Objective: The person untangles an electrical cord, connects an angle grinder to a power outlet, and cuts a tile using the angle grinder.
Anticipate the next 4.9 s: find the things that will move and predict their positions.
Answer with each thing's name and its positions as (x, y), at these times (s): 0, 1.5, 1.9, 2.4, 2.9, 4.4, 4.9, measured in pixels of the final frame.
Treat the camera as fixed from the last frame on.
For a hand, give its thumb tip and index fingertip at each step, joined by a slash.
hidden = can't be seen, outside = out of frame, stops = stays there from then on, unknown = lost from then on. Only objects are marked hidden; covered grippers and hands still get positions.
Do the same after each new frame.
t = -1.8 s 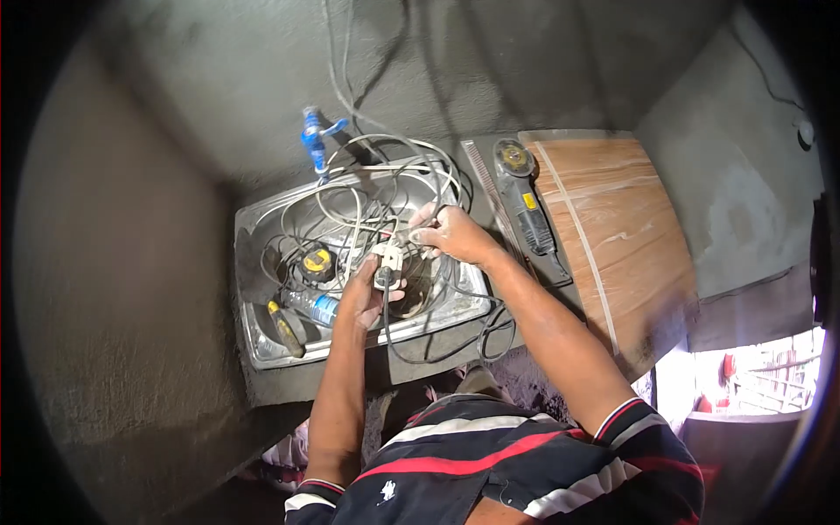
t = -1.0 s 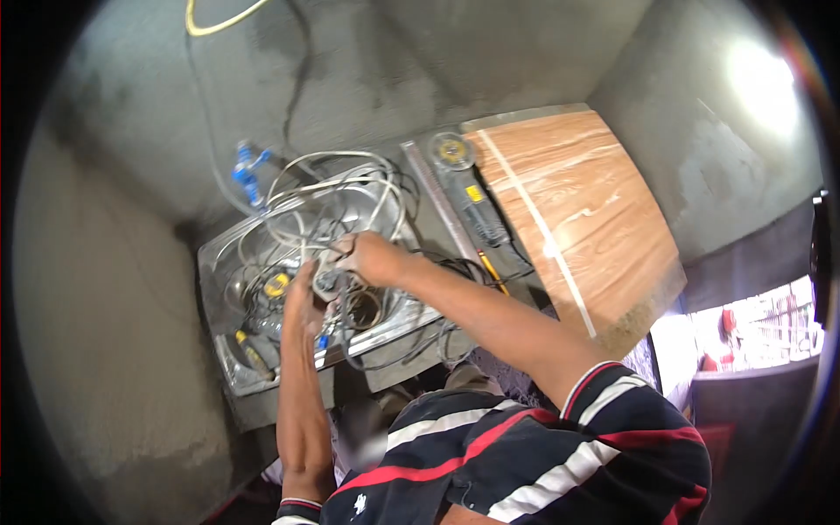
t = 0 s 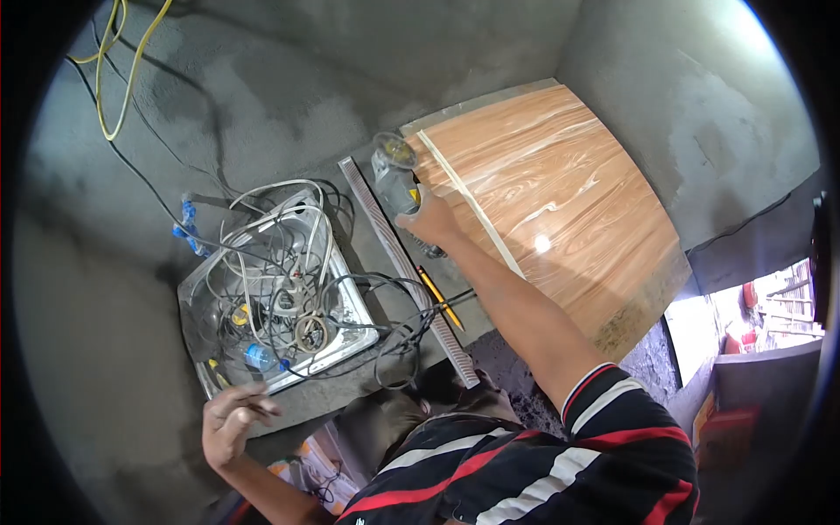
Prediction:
grey angle grinder: (408, 197) (460, 188) (460, 189) (447, 193) (447, 187) (392, 211) (404, 175)
left hand: (247, 400)/(263, 382) (437, 203)/(440, 213) (448, 223)/(449, 218) (445, 223)/(451, 222) (428, 179)/(446, 176) (360, 213)/(389, 200) (378, 169)/(402, 162)
right hand: (404, 220)/(422, 187) (473, 226)/(472, 206) (479, 230)/(477, 209) (467, 231)/(470, 209) (460, 221)/(461, 208) (397, 253)/(408, 233) (409, 212)/(424, 193)

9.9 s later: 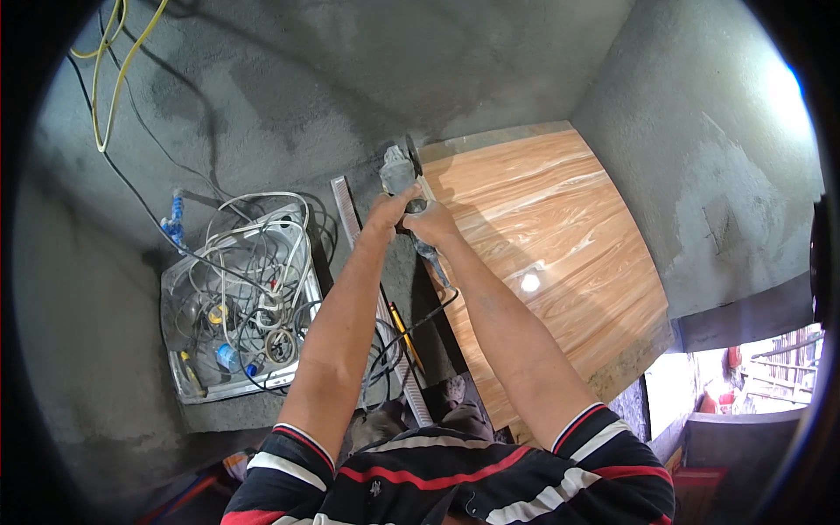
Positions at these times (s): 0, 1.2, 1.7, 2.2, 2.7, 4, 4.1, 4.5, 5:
grey angle grinder: (408, 197) (409, 199) (411, 200) (412, 199) (413, 202) (415, 208) (415, 208) (416, 211) (420, 216)
left hand: (418, 187)/(412, 197) (421, 188)/(412, 200) (420, 191)/(412, 202) (421, 188)/(412, 202) (421, 192)/(415, 204) (425, 199)/(419, 208) (425, 199)/(417, 207) (429, 203)/(417, 212) (432, 206)/(418, 216)
right hand: (405, 222)/(419, 216) (406, 222)/(420, 217) (407, 225)/(423, 218) (407, 223)/(422, 217) (409, 227)/(423, 218) (410, 234)/(425, 227) (410, 234)/(426, 226) (413, 239)/(427, 232) (416, 245)/(429, 237)

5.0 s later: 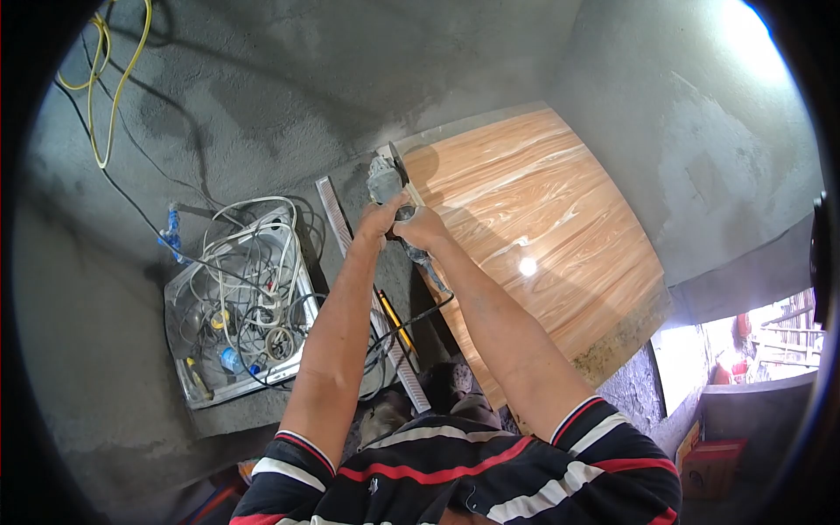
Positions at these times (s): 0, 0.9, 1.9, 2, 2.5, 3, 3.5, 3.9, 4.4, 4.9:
grey angle grinder: (398, 203) (398, 208) (402, 217) (403, 217) (403, 218) (406, 223) (408, 224) (409, 226) (411, 230) (413, 234)
left hand: (407, 192)/(398, 204) (408, 196)/(403, 207) (412, 207)/(408, 217) (412, 206)/(408, 216) (412, 208)/(406, 217) (416, 213)/(409, 221) (418, 214)/(410, 225) (419, 215)/(410, 227) (421, 220)/(412, 231) (422, 224)/(417, 233)
right hand: (397, 231)/(410, 223) (396, 233)/(412, 225) (400, 241)/(414, 229) (400, 241)/(413, 230) (403, 242)/(415, 232) (404, 249)/(418, 237) (407, 250)/(419, 240) (407, 252)/(423, 239) (411, 257)/(424, 246) (413, 262)/(425, 248)

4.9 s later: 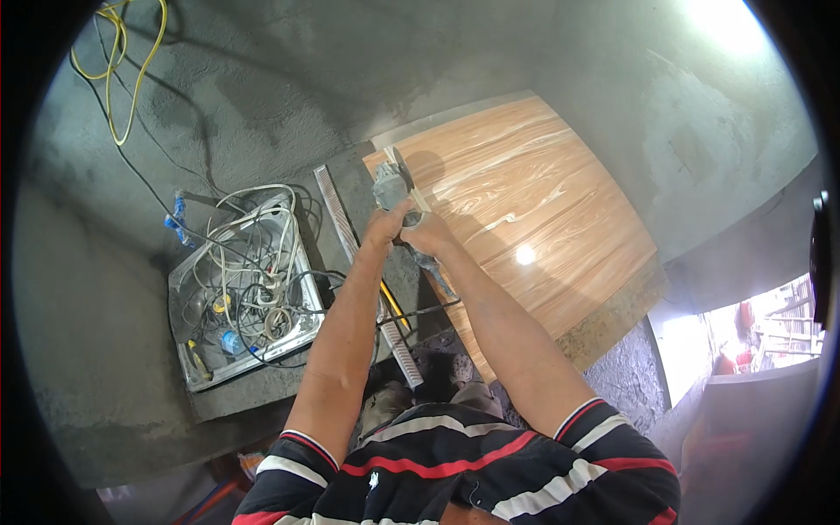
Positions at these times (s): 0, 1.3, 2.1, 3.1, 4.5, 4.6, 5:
grey angle grinder: (403, 210) (407, 218) (408, 219) (413, 225) (419, 235) stops
left hand: (410, 198)/(407, 210) (415, 207)/(412, 214) (419, 208)/(415, 214) (422, 216)/(414, 222) (428, 227)/(420, 230) (429, 227)/(421, 232) (428, 229)/(419, 238)
right hand: (403, 235)/(415, 224) (406, 242)/(417, 234) (407, 243)/(420, 231) (410, 251)/(426, 241) (422, 264)/(432, 249) (423, 265)/(434, 251) (424, 266)/(437, 255)

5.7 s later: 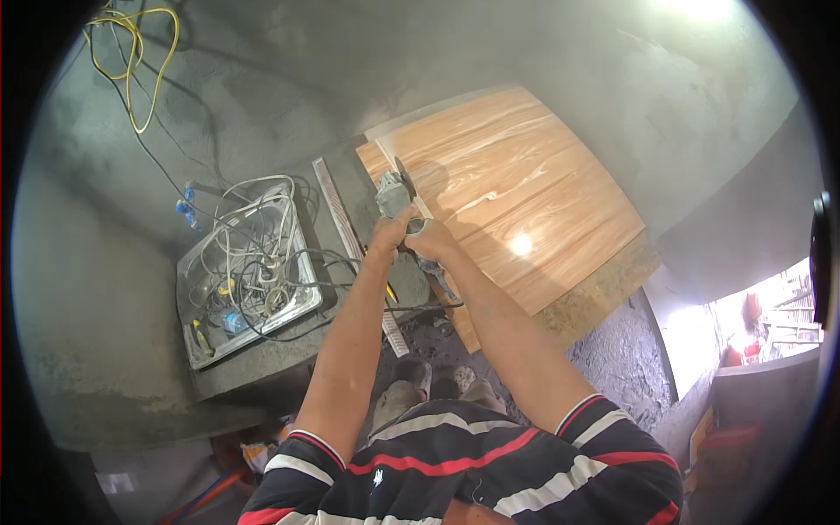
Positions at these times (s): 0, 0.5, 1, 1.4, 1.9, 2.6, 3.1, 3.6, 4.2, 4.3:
grey angle grinder: (406, 217) (409, 221) (410, 223) (412, 227) (413, 229) (417, 236) (420, 240) (419, 240) (422, 248) (424, 249)
left hand: (412, 207)/(409, 219) (416, 212)/(412, 219) (417, 214)/(413, 220) (420, 218)/(417, 223) (422, 222)/(418, 230) (425, 228)/(419, 236) (428, 232)/(423, 238) (426, 230)/(423, 239) (432, 240)/(428, 245) (432, 241)/(428, 247)
right hand: (404, 240)/(419, 230) (409, 246)/(423, 237) (410, 247)/(424, 239) (414, 252)/(425, 244) (416, 254)/(427, 245) (419, 262)/(433, 251) (421, 266)/(434, 256) (422, 265)/(435, 252) (426, 273)/(435, 259) (426, 275)/(437, 259)

